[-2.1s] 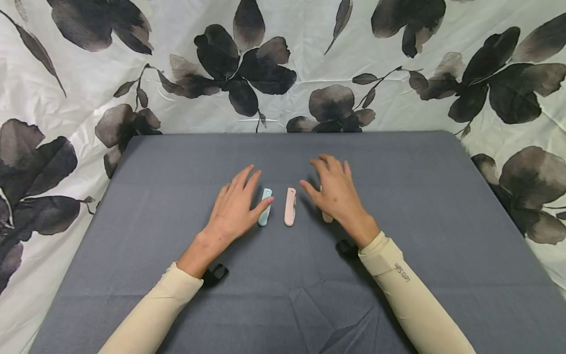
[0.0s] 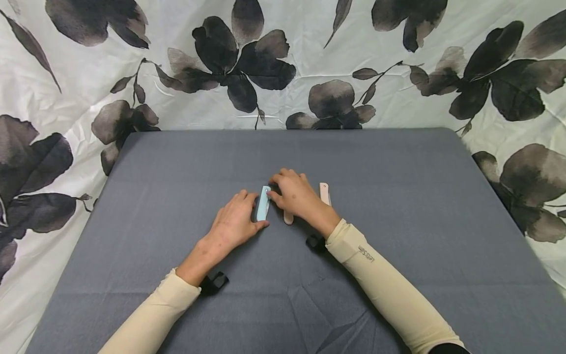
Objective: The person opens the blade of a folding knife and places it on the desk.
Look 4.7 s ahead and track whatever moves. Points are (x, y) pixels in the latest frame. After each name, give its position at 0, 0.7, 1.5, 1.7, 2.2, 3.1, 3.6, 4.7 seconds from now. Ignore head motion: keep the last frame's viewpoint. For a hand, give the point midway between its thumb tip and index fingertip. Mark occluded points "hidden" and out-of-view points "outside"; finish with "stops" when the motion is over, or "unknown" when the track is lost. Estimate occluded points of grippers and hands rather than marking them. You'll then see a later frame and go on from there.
light blue folding knife: (264, 204) (261, 199) (258, 184) stops
left hand: (269, 211) (266, 206) (265, 192) (267, 190) (264, 185) (261, 180) (260, 180) (261, 187)
right hand: (274, 188) (269, 186) (267, 172) (266, 172) (267, 174) (268, 178) (267, 180) (276, 180)

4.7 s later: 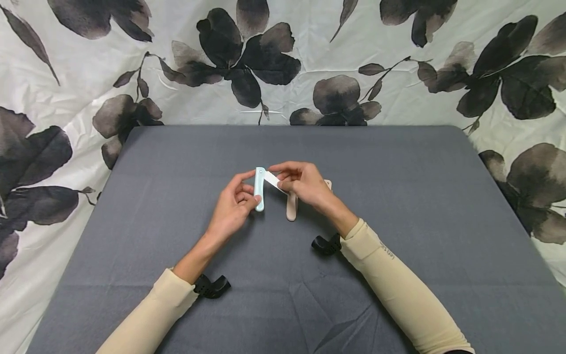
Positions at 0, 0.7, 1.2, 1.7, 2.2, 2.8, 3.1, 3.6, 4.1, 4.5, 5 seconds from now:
light blue folding knife: (261, 185) (260, 184) (262, 185) (265, 186) (263, 183) (265, 184) (264, 182) (264, 181) (267, 183) (271, 187) (274, 190)
left hand: (265, 185) (265, 185) (266, 187) (269, 190) (268, 187) (268, 188) (269, 186) (269, 186) (272, 190) (275, 195) (277, 198)
right hand: (281, 177) (284, 171) (287, 166) (288, 159) (288, 155) (291, 160) (292, 157) (290, 155) (288, 154) (287, 156) (287, 159)

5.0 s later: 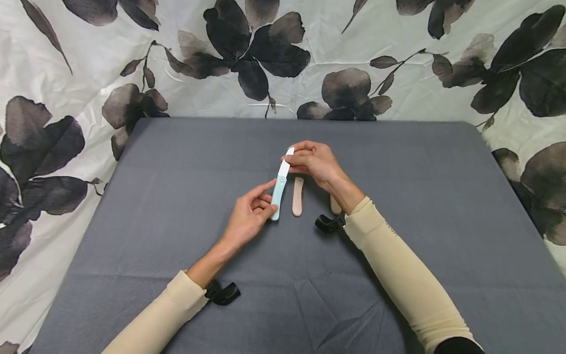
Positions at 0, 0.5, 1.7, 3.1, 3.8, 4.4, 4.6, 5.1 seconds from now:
light blue folding knife: (279, 186) (277, 181) (264, 189) (269, 181) stops
left hand: (283, 194) (282, 201) (272, 205) (288, 202) (298, 211) (300, 212) (300, 210) (300, 198)
right hand: (294, 155) (292, 153) (279, 162) (302, 168) (303, 180) (305, 183) (305, 182) (303, 172)

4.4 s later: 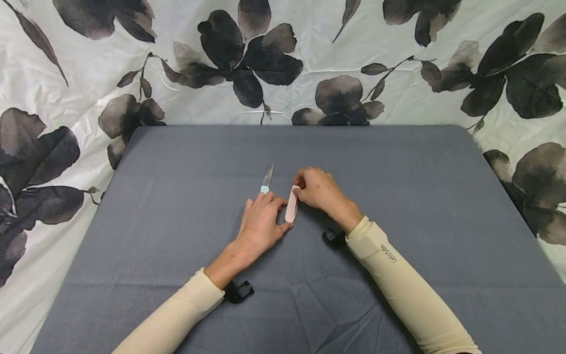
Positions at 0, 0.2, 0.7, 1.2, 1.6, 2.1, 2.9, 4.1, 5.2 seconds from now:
pink folding knife: (292, 204) (292, 203) (290, 192) (288, 186) (287, 185) (287, 187) (289, 194) (285, 187) (285, 184)
left hand: (296, 216) (297, 214) (296, 202) (294, 196) (293, 190) (292, 190) (293, 198) (289, 192) (288, 190)
right hand: (301, 187) (301, 186) (299, 176) (299, 173) (295, 173) (296, 176) (301, 182) (303, 187) (311, 177)

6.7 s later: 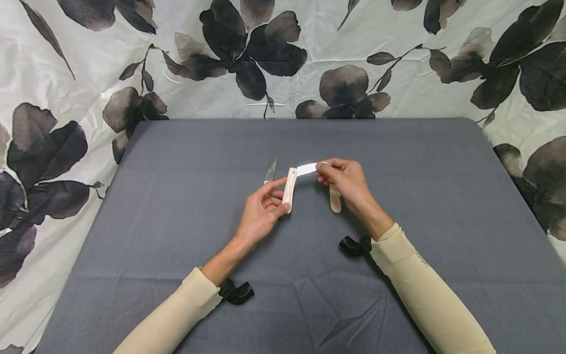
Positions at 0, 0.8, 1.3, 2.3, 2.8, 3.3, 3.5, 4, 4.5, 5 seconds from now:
pink folding knife: (292, 183) (296, 184) (299, 186) (302, 190) (301, 184) (298, 185) (297, 186) (296, 187) stops
left hand: (296, 193) (300, 197) (301, 200) (305, 205) (303, 201) (301, 205) (300, 206) stops
right hand: (323, 166) (320, 160) (316, 159) (313, 161) (318, 154) (316, 155) (316, 156) (312, 158) (311, 160) (311, 162)

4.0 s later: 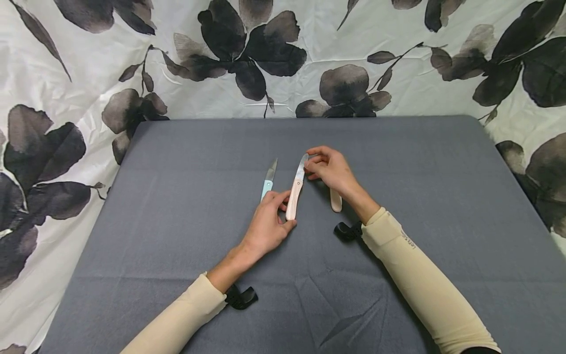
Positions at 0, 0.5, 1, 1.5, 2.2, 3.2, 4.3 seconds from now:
left hand: (300, 207) (303, 208) (304, 210) (303, 208) (310, 204) (329, 210) (336, 213)
right hand: (313, 158) (311, 160) (312, 163) (311, 163) (317, 161) (337, 171) (339, 173)

